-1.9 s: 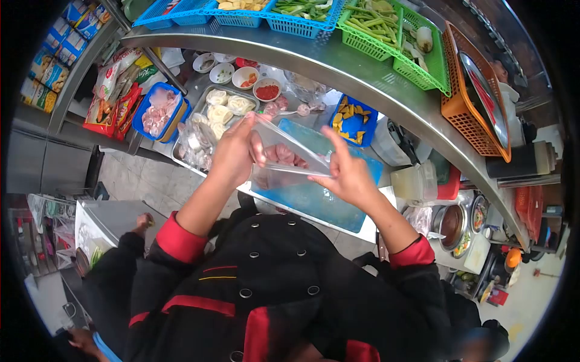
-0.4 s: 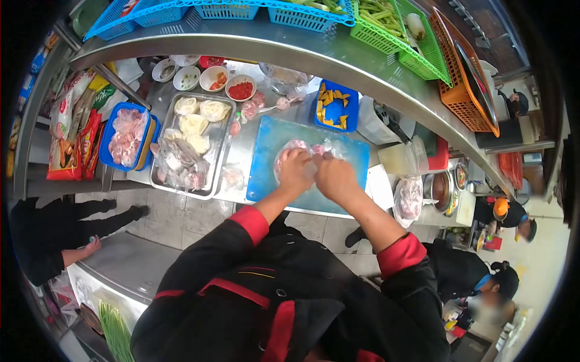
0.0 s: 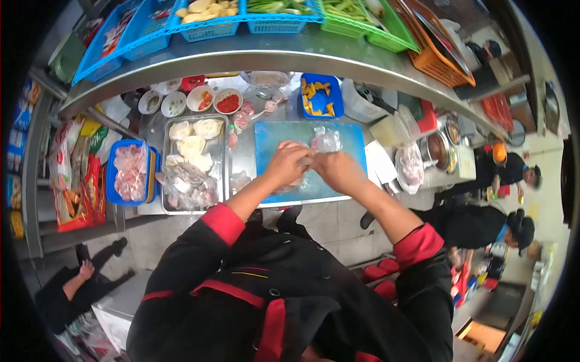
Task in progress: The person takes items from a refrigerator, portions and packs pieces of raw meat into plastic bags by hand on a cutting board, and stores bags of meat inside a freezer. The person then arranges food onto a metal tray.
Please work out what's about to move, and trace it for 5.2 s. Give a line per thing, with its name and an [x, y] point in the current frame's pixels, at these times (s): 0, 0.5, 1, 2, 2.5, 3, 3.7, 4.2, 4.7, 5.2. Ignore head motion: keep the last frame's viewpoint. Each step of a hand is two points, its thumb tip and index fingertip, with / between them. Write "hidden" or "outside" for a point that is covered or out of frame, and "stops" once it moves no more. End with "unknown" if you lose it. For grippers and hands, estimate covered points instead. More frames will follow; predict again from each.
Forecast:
large clear bag of raw meat: [290, 167] [353, 152] [292, 205] [289, 154] [287, 160] [283, 168] [285, 161] stops
round metal plate with wrapped meat: [266, 84] [266, 84] [266, 84] [266, 84] [266, 84] [266, 84] [277, 89] [308, 125] [339, 165] [366, 203]
left hand: [311, 165]/[309, 158] [356, 187]/[356, 183] [319, 173]/[322, 166] [298, 159]/[301, 162] [300, 156]/[301, 159] [288, 148]/[285, 153] [258, 66]/[260, 66] [324, 47]/[323, 45] [343, 68]/[341, 63] [345, 192]/[349, 180]
right hand: [319, 167]/[320, 160] [359, 221]/[350, 233] [326, 201]/[327, 197] [306, 168]/[307, 165] [300, 163]/[299, 164] [298, 150]/[299, 148] [279, 88]/[290, 70] [348, 64]/[354, 53] [377, 86]/[378, 73] [376, 232]/[377, 215]

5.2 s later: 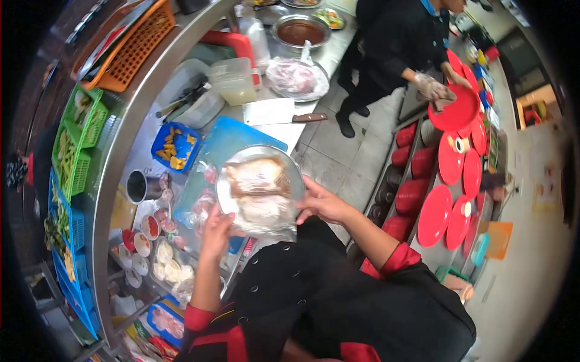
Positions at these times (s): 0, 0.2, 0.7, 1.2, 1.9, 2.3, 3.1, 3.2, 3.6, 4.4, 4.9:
round metal plate with wrapped meat: [260, 190] [310, 195] [347, 157] hidden hidden hidden hidden hidden hidden hidden hidden
small knotted bag of meat: [209, 173] [209, 173] [209, 173] [209, 173] [209, 173] [209, 173] [209, 173] [209, 173] [209, 174] [209, 177] [225, 147]
bunch of small bagged meat portions: [164, 217] [164, 217] [164, 217] [164, 217] [164, 217] [164, 217] [164, 217] [164, 217] [166, 209] [201, 169] [219, 138]
small packet of pale meat: [178, 241] [178, 241] [178, 241] [178, 241] [178, 241] [178, 241] [178, 241] [178, 241] hidden hidden [184, 171]
left hand: [233, 210]/[231, 192] [280, 207]/[278, 196] [294, 155]/[286, 137] [284, 160]/[278, 145] [280, 151]/[273, 136] [143, 198]/[141, 203] [119, 227]/[124, 222] [136, 223]/[142, 223] [167, 222]/[162, 217] [176, 239]/[173, 235] [172, 167]/[179, 162]
right hand: [298, 199]/[292, 175] [335, 212]/[336, 189] [355, 172]/[359, 165] [309, 113]/[306, 110] [337, 141]/[339, 137] [335, 179]/[328, 175] [212, 187]/[202, 182] [197, 200]/[186, 198] [163, 193]/[160, 194] [201, 181]/[188, 169] [213, 136]/[208, 124]

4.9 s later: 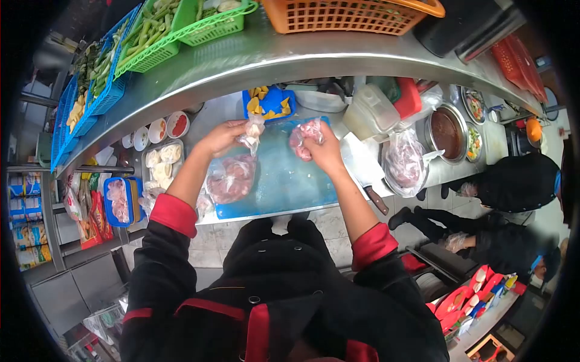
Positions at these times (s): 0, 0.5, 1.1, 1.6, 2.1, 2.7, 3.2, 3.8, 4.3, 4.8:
small knotted bag of meat: [304, 150] [287, 171] [287, 171] [287, 171] [287, 171] [287, 171] hidden hidden hidden hidden
small packet of pale meat: [253, 134] [290, 146] [230, 173] [168, 177] [138, 205] [152, 261] [144, 298] [123, 305] [112, 299] [105, 308]
crumpled clear plastic scrap: [204, 206] [204, 206] [204, 206] [204, 206] [204, 206] [202, 204] [156, 242] [127, 267] [84, 226] hidden
left hand: [248, 122]/[258, 123] [278, 144]/[281, 142] [201, 175]/[208, 169] [156, 185]/[162, 177] [134, 220]/[133, 215] [150, 260]/[148, 253] [138, 296]/[139, 294] [120, 305]/[120, 304] [107, 297]/[109, 296] [100, 306]/[102, 304]
right hand: [306, 138]/[313, 122] [304, 157]/[306, 126] [236, 172]/[223, 164] [168, 176]/[162, 159] [134, 200]/[133, 190] [202, 214]/[190, 196] [185, 238]/[187, 232] [122, 271]/[122, 270] [81, 227]/[81, 226] [60, 180]/[59, 175]

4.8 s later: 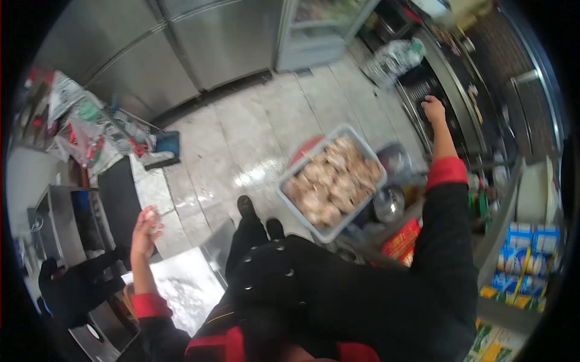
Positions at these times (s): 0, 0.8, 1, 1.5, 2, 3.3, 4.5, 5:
small packet of pale meat: [151, 219] [214, 84] [220, 63] hidden hidden hidden hidden hidden
steel refrigerator door: [227, 27] [227, 27] outside outside [366, 29] [366, 29] [366, 29] outside
steel refrigerator door: [100, 36] [100, 36] [100, 36] [100, 36] outside [52, 75] [114, 10] hidden
left hand: [151, 215]/[152, 205] outside outside [132, 48]/[135, 42] outside [101, 103]/[102, 107] [164, 47]/[170, 46] [209, 80]/[222, 81]
right hand: [422, 101]/[424, 95] [208, 83]/[210, 85] [211, 66]/[216, 65] [328, 3]/[329, 2] [260, 99]/[260, 101] outside [257, 104]/[255, 109] [250, 31]/[248, 37]

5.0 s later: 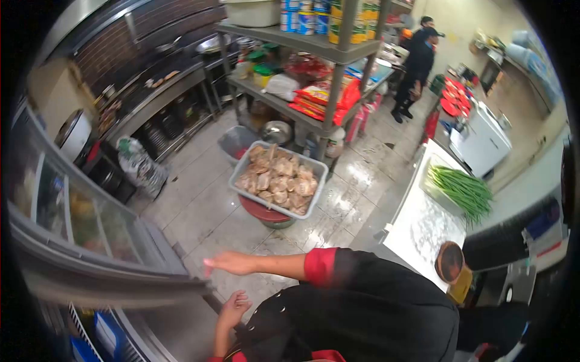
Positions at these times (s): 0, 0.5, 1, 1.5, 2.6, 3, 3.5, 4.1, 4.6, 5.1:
steel refrigerator door: [109, 285] [87, 303] [87, 303] [87, 303] hidden hidden hidden hidden hidden hidden
left hand: [250, 303]/[244, 292] [190, 304]/[187, 301] [189, 322]/[191, 323] [208, 262]/[208, 262] [364, 135]/[364, 132] [332, 178]/[330, 178] [387, 129]/[385, 129] [399, 102]/[398, 102] [390, 92]/[389, 94] [399, 56]/[398, 57]
right hand: [207, 260]/[207, 268] [345, 260]/[345, 264] [293, 225]/[293, 223] [305, 233]/[301, 234] [447, 156]/[449, 148] [453, 112]/[451, 108] [423, 77]/[422, 73] [402, 128]/[400, 129] [407, 103]/[405, 103] [405, 103]/[402, 103]

